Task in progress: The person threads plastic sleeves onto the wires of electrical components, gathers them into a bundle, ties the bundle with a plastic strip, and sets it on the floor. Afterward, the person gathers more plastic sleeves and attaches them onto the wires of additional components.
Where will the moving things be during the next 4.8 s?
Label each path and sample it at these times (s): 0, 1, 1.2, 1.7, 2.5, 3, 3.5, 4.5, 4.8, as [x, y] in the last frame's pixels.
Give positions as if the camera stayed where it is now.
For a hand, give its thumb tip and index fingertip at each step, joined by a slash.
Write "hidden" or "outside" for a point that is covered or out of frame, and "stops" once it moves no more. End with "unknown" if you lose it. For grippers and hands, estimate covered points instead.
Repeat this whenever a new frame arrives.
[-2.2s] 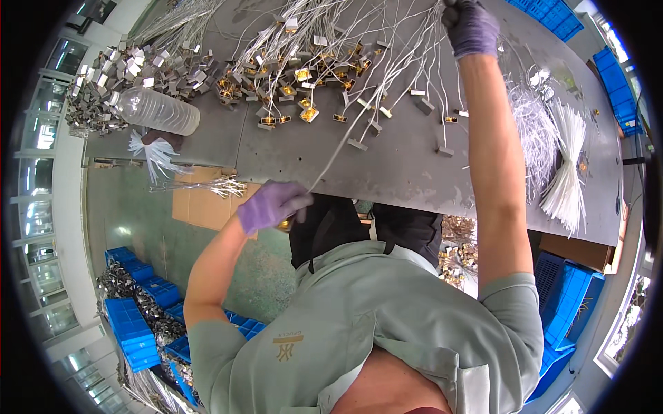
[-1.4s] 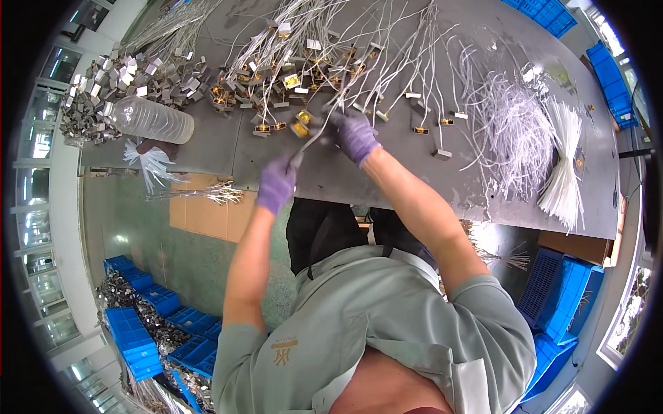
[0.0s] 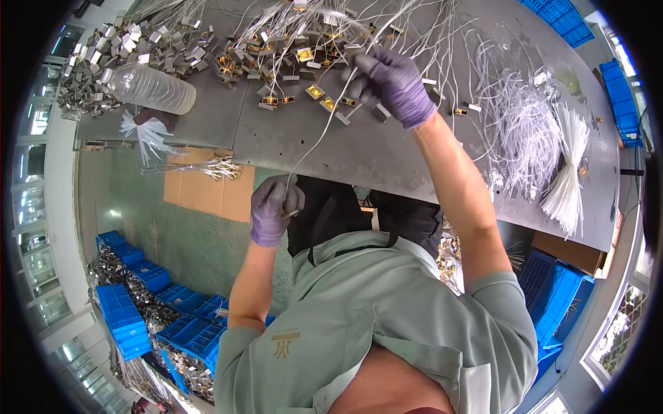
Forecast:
wired metal component: hidden hidden [330, 74] [315, 142] [330, 134] [340, 127] [354, 119] [363, 119] [388, 73]
left hand: [281, 189]/[297, 181] [334, 77]/[316, 64] [320, 95]/[313, 92] [269, 217]/[272, 232] [275, 203]/[281, 223] [274, 203]/[282, 224] [324, 172]/[326, 192] [331, 126]/[346, 135] [357, 99]/[342, 76]
right hand: [360, 56]/[351, 63] [448, 71]/[437, 73] [385, 88]/[374, 95] [373, 53]/[366, 55] [414, 45]/[402, 46] [446, 48]/[435, 47] [342, 134]/[346, 143] [337, 138]/[343, 149] [408, 90]/[413, 87]

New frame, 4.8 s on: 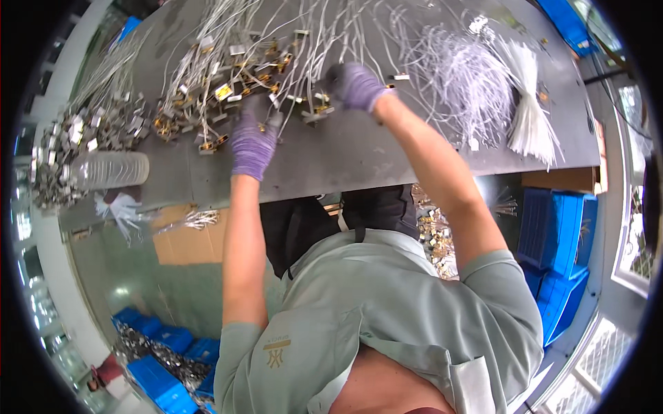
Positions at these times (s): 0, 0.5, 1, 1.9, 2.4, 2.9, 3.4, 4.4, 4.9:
wired metal component: hidden hidden [209, 150] [248, 170] [251, 160] [282, 144] [277, 153] [287, 107] hidden
wired metal component: hidden hidden hidden hidden hidden hidden hidden [246, 95] [254, 188]
handful of clear plastic sleeves: hidden [441, 97] [449, 64] [391, 34] [403, 38] [293, 58] [263, 106] [284, 85] [270, 78]
left hand: [280, 116]/[260, 99] [264, 115]/[259, 114] [222, 175]/[230, 172] [252, 242]/[246, 222] [249, 239]/[236, 219] [280, 209]/[285, 189] [228, 144]/[247, 139] [247, 108]/[250, 106] [252, 259]/[259, 275]
right hand: [327, 86]/[332, 81] [434, 116]/[437, 116] [430, 90]/[431, 84] [361, 46]/[355, 45] [375, 40]/[369, 41] [293, 114]/[293, 122] [271, 133]/[283, 145] [276, 115]/[275, 121] [255, 96]/[251, 97]

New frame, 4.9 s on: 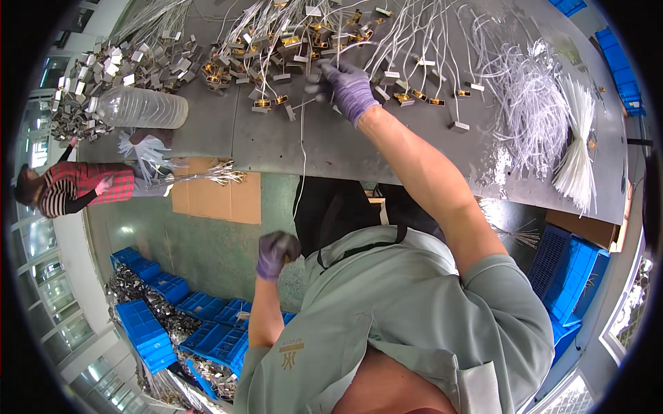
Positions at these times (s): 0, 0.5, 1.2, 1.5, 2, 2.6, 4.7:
wired metal component: [304, 160] [300, 158] [305, 141] [320, 141] [352, 151] [360, 137] hidden
handful of clear plastic sleeves: [344, 50] [377, 25] [417, 26] [324, 84] [335, 91] [375, 75] hidden
left hand: [284, 234]/[286, 251] [261, 265]/[273, 279] [258, 251]/[263, 265] [278, 230]/[281, 247] [311, 150]/[304, 152] [331, 176]/[325, 170] [306, 103]/[305, 105]
right hand: [325, 65]/[318, 64] [356, 42]/[349, 40] [394, 23]/[387, 23] [337, 105]/[339, 108] [358, 118]/[356, 109] [373, 106]/[371, 102] [386, 113]/[381, 118]

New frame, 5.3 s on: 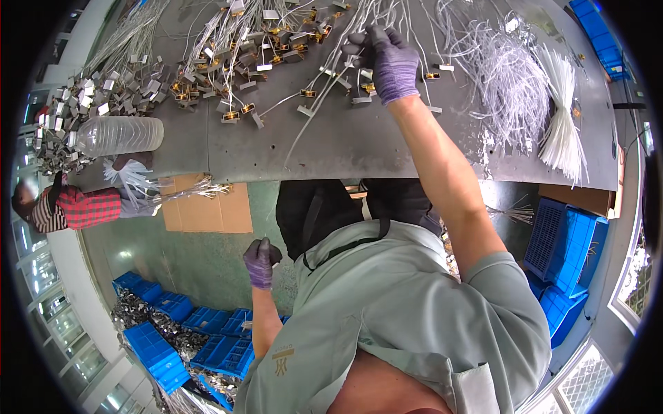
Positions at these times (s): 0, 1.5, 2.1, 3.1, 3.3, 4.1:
wired metal component: hidden hidden [213, 91] [253, 183] [248, 185] [255, 171]
handful of clear plastic sleeves: hidden hidden [484, 103] [254, 113] [245, 83] [304, 28]
left hand: [264, 239]/[269, 253] [241, 105]/[215, 89] [208, 114]/[208, 108] [271, 245]/[276, 249] [269, 275]/[275, 265] [263, 271]/[264, 260]
right hand: [371, 27]/[366, 31] [489, 107]/[498, 110] [488, 115]/[482, 118] [250, 148]/[251, 150] [237, 107]/[236, 112] [272, 50]/[270, 57]

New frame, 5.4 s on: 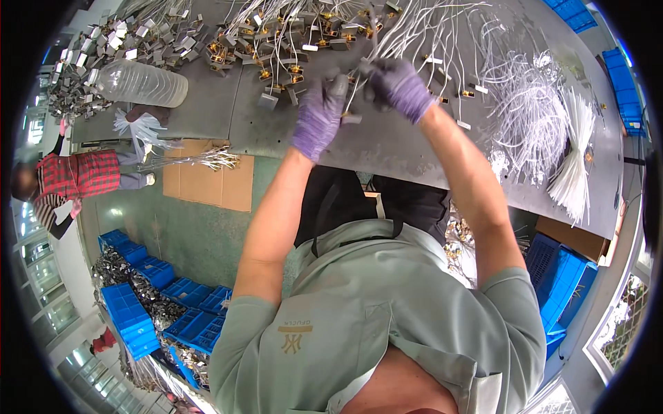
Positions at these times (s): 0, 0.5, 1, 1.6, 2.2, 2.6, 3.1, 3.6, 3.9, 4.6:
wired metal component: hidden [261, 71] [278, 145] [291, 124] [308, 125] [330, 112] hidden hidden hidden hidden
bundle of wired components: hidden hidden hidden hidden hidden hidden [431, 60] [426, 65] [418, 62] outside
left hand: [347, 80]/[340, 75] [271, 100]/[259, 76] [271, 247]/[262, 221] [267, 239]/[260, 215] [285, 173]/[300, 155] [291, 100]/[298, 104] [369, 62]/[354, 53] [429, 37]/[419, 47] [434, 48]/[420, 49] outside
right hand: [367, 68]/[369, 70] [334, 99]/[323, 95] [285, 86]/[281, 86] [312, 80]/[308, 81] [303, 124]/[303, 132] [310, 131]/[316, 134] [473, 64]/[474, 63] [440, 59]/[444, 64] [400, 68]/[404, 66] [352, 60]/[350, 46]

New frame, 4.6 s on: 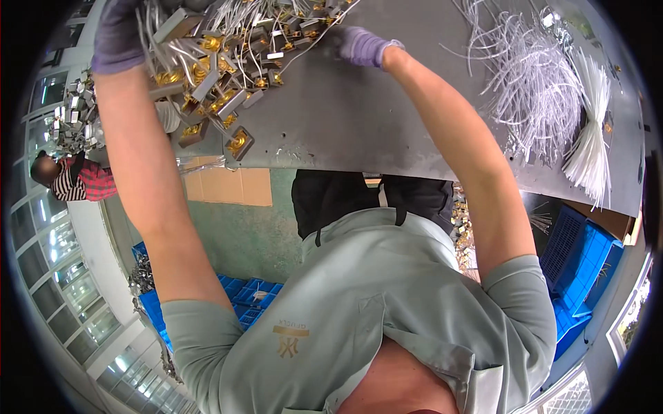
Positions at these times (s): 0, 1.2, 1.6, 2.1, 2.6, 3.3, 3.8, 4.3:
bundle of wired components: [171, 47] [323, 16] [350, 13] outside [326, 6] [386, 4] [445, 48] [423, 30]
white plastic tie strip: hidden hidden hidden hidden [537, 134] [451, 48] outside [462, 5]
right hand: [319, 55]/[315, 40] outside unknown

